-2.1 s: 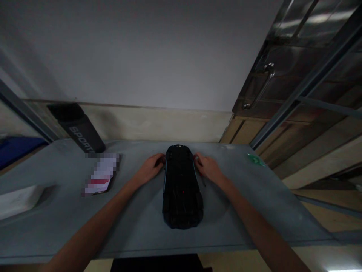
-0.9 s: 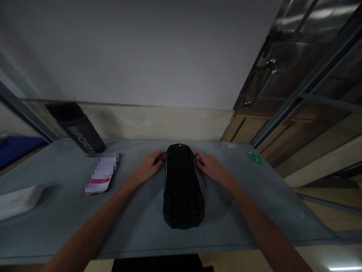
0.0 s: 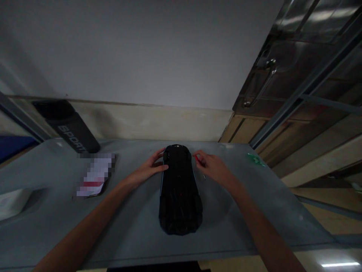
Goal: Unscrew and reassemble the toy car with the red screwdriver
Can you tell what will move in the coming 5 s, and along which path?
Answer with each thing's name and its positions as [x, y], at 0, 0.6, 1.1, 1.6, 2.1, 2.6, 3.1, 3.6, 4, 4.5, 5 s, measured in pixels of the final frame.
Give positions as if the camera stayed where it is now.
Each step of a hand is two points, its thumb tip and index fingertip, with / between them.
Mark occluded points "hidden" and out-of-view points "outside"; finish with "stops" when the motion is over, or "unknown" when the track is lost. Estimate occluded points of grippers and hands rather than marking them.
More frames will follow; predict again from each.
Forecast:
right hand: [198, 162]/[193, 158] [201, 156]/[201, 150] [197, 159]/[195, 154] [197, 157]/[196, 153] [197, 157]/[193, 156] [196, 157]/[192, 155] [197, 158]/[192, 155] [199, 160]/[191, 156] [197, 159]/[191, 155] [197, 159]/[189, 154] [197, 159]/[190, 152]

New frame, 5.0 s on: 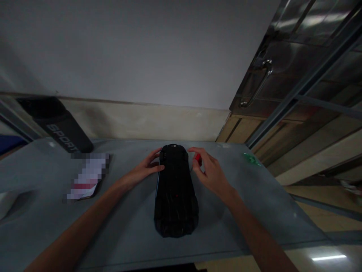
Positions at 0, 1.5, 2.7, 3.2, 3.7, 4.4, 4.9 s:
small red-handled screwdriver: [197, 158] [199, 160] [203, 155] [167, 160] hidden hidden [162, 160]
right hand: [193, 160]/[186, 152] [195, 160]/[187, 156] [199, 151]/[200, 151] [159, 162]/[160, 164] [152, 160]/[155, 163] [153, 161]/[155, 163] [156, 163]/[156, 164]

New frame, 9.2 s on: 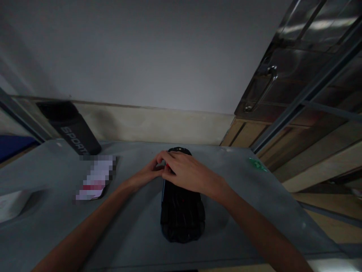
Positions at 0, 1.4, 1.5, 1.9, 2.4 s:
small red-handled screwdriver: hidden [187, 153] [202, 158] [203, 171] hidden
left hand: [168, 170]/[169, 159] [169, 171]/[170, 152] [169, 171]/[169, 151] [169, 170]/[169, 151] [165, 169]/[168, 156]
right hand: [162, 167]/[159, 165] [182, 149]/[176, 146] [195, 153]/[189, 151] [202, 170]/[197, 167] [202, 167]/[197, 166]

